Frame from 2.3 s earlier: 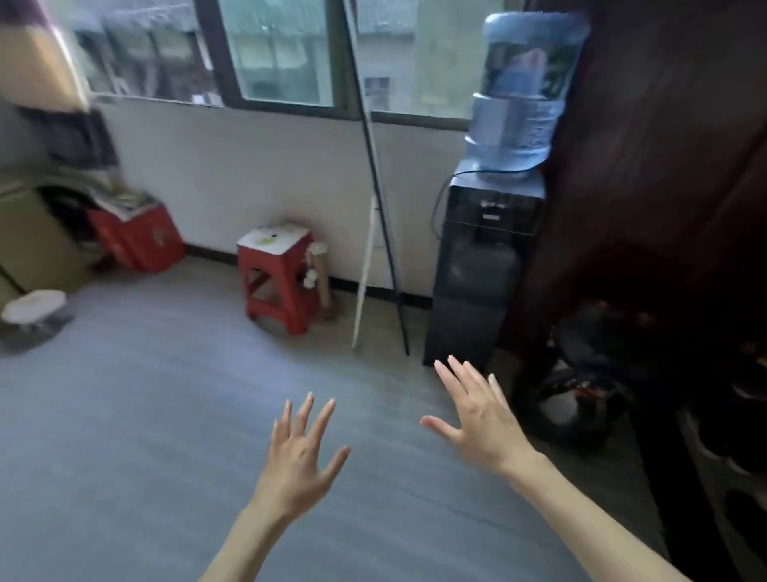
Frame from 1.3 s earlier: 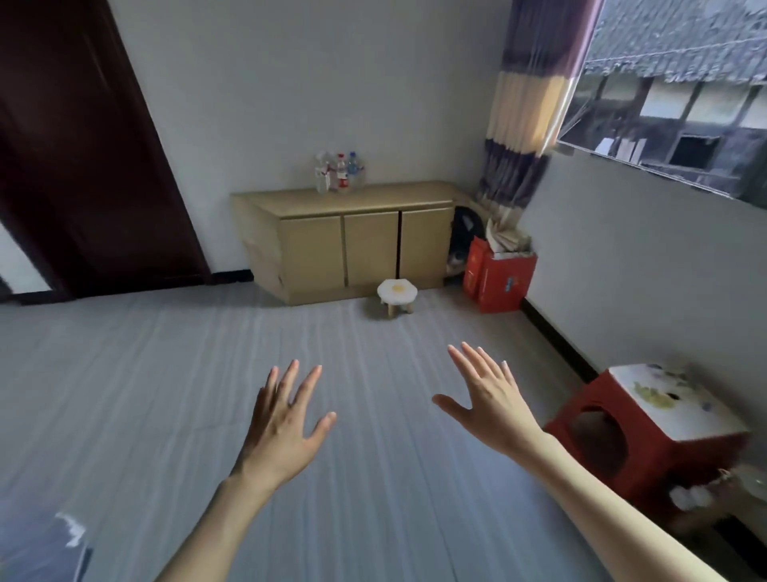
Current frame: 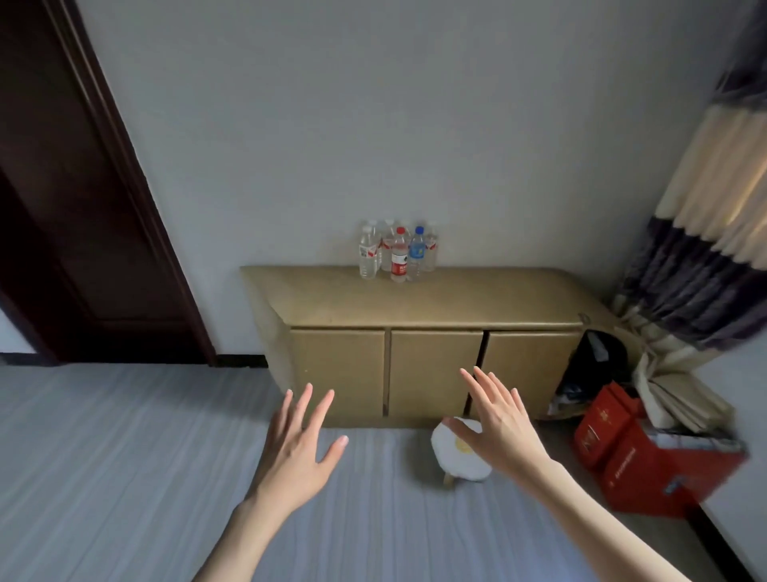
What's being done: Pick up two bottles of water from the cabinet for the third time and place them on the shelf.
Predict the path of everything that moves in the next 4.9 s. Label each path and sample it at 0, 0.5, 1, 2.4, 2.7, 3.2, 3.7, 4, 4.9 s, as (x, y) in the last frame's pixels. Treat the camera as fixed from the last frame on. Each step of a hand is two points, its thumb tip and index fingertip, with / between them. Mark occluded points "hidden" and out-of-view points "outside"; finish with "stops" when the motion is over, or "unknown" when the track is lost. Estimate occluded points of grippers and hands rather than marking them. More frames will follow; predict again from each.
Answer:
white-capped water bottle with red and white label: (369, 253) (369, 253) (369, 253) (358, 259) (341, 254) (351, 260) (392, 319) (416, 412) hidden
white-capped water bottle with red and white label: (374, 240) (374, 240) (374, 240) (366, 245) (366, 251) (381, 261) (426, 341) (439, 465) hidden
left hand: (341, 438)/(326, 384) (348, 301)/(339, 284) (355, 249)/(350, 243) (358, 227)/(356, 232) (343, 217)/(338, 218) (355, 221)/(357, 215) (411, 272)/(419, 280) (450, 365)/(462, 377) unknown
right hand: (446, 414)/(463, 363) (405, 297)/(416, 270) (388, 249)/(397, 232) (366, 231)/(367, 228) (361, 226)/(369, 226) (379, 231)/(389, 235) (442, 305)/(446, 308) (458, 410)/(470, 440) unknown

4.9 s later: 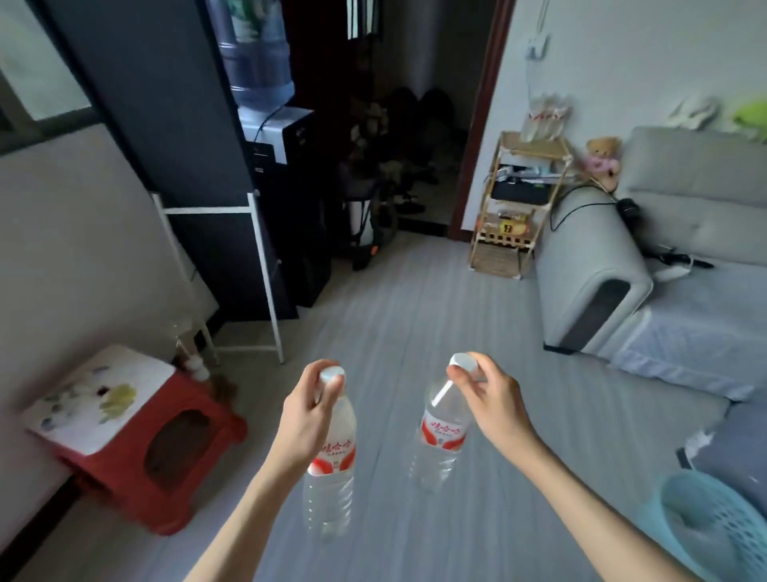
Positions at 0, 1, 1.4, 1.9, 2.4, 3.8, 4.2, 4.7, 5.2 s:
white-capped water bottle with red and white label: (331, 456) (506, 180) (531, 140) (554, 115) (553, 94) (562, 94) stops
white-capped water bottle with red and white label: (443, 426) (551, 181) (570, 147) (587, 118) (574, 100) (575, 92) stops
left hand: (341, 378)/(344, 370) (505, 172)/(504, 174) (534, 136)/(533, 137) (550, 113)/(548, 114) (554, 92)/(551, 98) (559, 99)/(566, 97) stops
right hand: (447, 370)/(455, 366) (550, 166)/(551, 174) (573, 140)/(577, 140) (585, 113)/(588, 116) (576, 92)/(576, 102) (573, 99)/(570, 94) stops

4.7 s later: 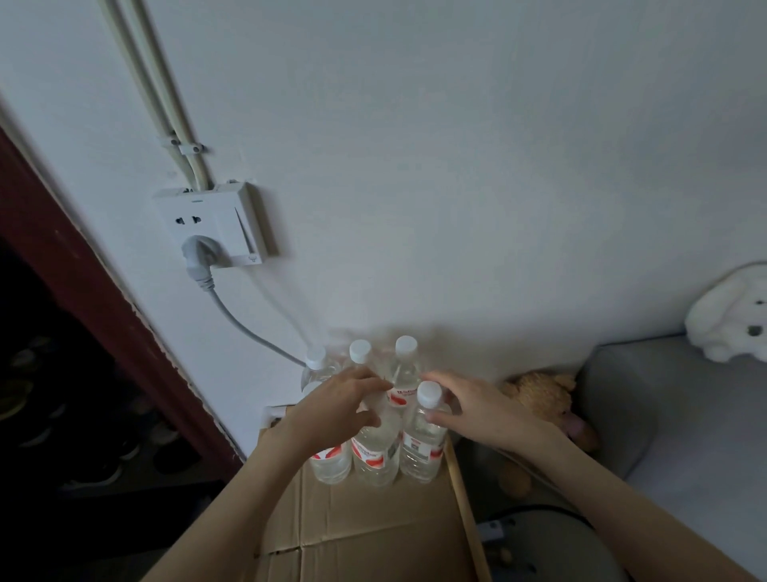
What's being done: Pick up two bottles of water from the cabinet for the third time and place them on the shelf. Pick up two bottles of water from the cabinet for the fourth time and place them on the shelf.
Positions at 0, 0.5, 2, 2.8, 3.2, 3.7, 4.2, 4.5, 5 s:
white-capped water bottle with red and white label: (375, 445) (373, 444) (371, 433) (375, 536) hidden hidden hidden hidden hidden
white-capped water bottle with red and white label: (423, 437) (424, 436) (412, 423) hidden hidden hidden hidden hidden hidden
left hand: (383, 414)/(395, 379) (386, 406)/(386, 376) (379, 400)/(381, 360) outside unknown
right hand: (422, 410)/(414, 374) (420, 405)/(418, 379) (395, 399)/(395, 360) outside unknown

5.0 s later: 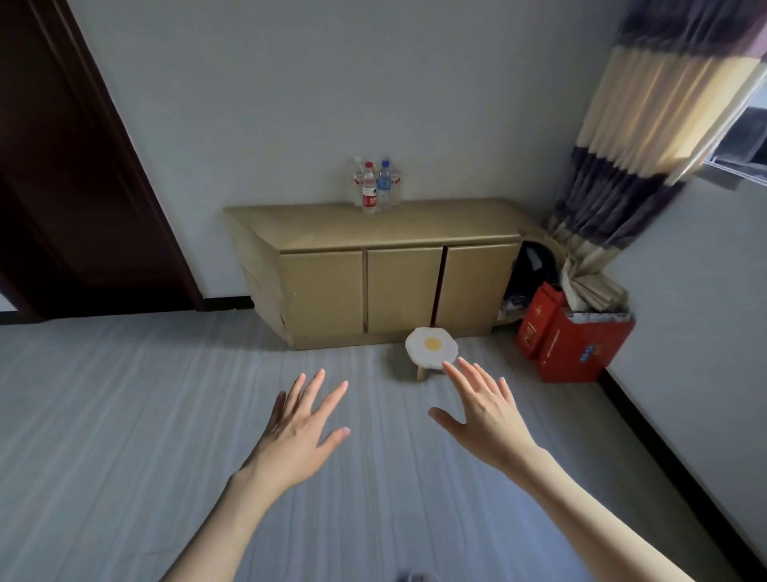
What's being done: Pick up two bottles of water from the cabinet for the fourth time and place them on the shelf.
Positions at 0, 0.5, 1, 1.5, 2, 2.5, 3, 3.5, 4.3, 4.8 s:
white-capped water bottle with red and white label: (358, 184) (358, 184) (358, 184) (358, 184) (358, 184) (361, 185) (354, 171) (359, 120) (439, 183) (475, 312)
white-capped water bottle with red and white label: hidden hidden (372, 165) (372, 165) (372, 165) (371, 165) (370, 149) (376, 103) (440, 166) (426, 323)
left hand: (346, 422)/(344, 374) (354, 243)/(345, 226) (329, 195)/(326, 186) (341, 178)/(342, 168) (350, 162)/(359, 151) (360, 161)/(362, 155) (355, 142)/(357, 138) (358, 90)/(361, 84) (447, 141)/(454, 134) (494, 255)/(505, 251)
right hand: (430, 405)/(446, 355) (401, 239)/(410, 216) (367, 188)/(377, 175) (378, 167)/(381, 157) (377, 154)/(373, 150) (371, 161)/(372, 158) (369, 142)/(371, 140) (380, 90)/(386, 88) (448, 136)/(468, 148) (455, 284)/(470, 294)

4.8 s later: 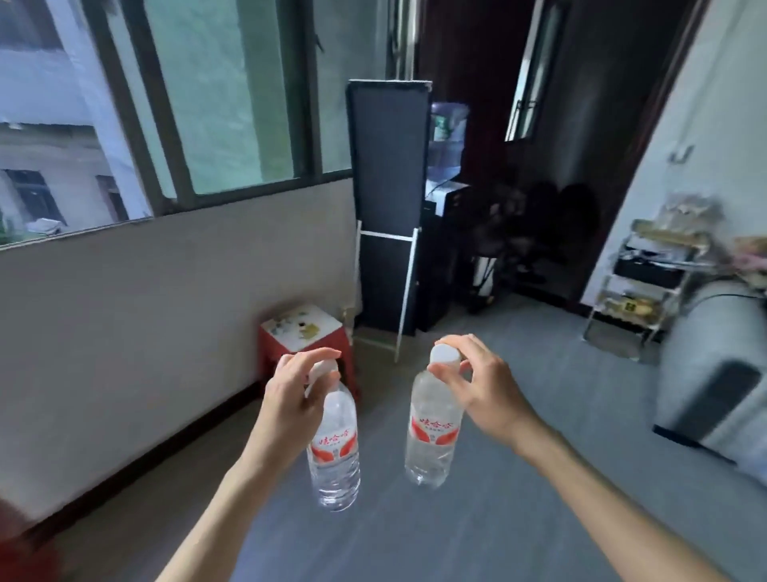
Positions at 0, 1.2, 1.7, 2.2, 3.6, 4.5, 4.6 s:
white-capped water bottle with red and white label: (332, 440) (587, 237) (602, 210) (633, 197) (681, 193) stops
white-capped water bottle with red and white label: (434, 420) (636, 235) (632, 211) (660, 199) (695, 190) (701, 188) (701, 188)
left hand: (329, 376)/(339, 355) (597, 221)/(605, 215) (612, 197)/(617, 193) (643, 188)/(646, 185) (686, 194)/(690, 192) stops
right hand: (428, 363)/(429, 350) (641, 225)/(645, 219) (640, 202)/(642, 200) (667, 194)/(670, 194) (697, 194)/(698, 195) stops

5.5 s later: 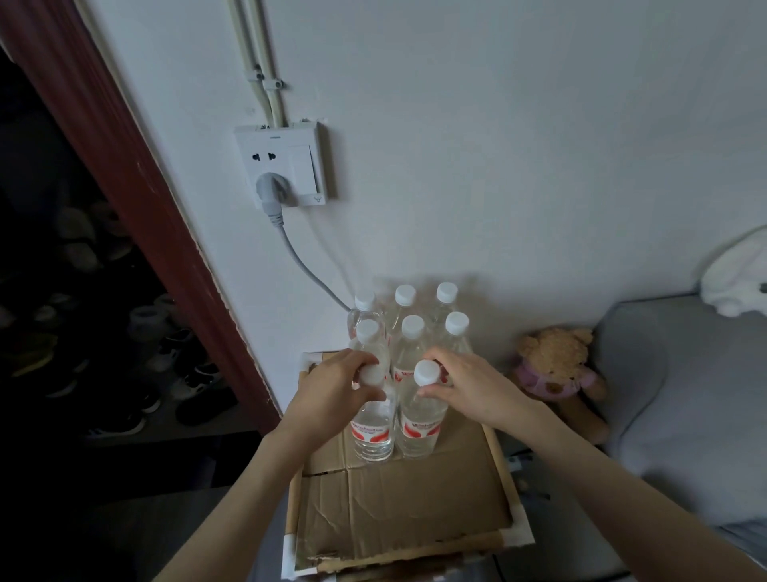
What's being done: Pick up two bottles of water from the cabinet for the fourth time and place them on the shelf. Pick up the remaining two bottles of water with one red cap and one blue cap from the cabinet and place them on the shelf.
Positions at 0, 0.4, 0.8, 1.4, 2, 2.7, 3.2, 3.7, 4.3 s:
white-capped water bottle with red and white label: (373, 421) (375, 409) (378, 406) (375, 399) (377, 397) (396, 444) hidden hidden hidden
white-capped water bottle with red and white label: (421, 414) (418, 397) (417, 394) (418, 393) (422, 389) (446, 449) hidden hidden hidden
left hand: (384, 389)/(377, 361) (386, 373)/(373, 345) (387, 383)/(372, 342) (396, 423)/(351, 399) (390, 424)/(358, 404) outside unknown
right hand: (414, 391)/(420, 368) (412, 376)/(421, 355) (412, 380)/(417, 349) (409, 425)/(422, 391) (407, 428)/(420, 390) outside unknown

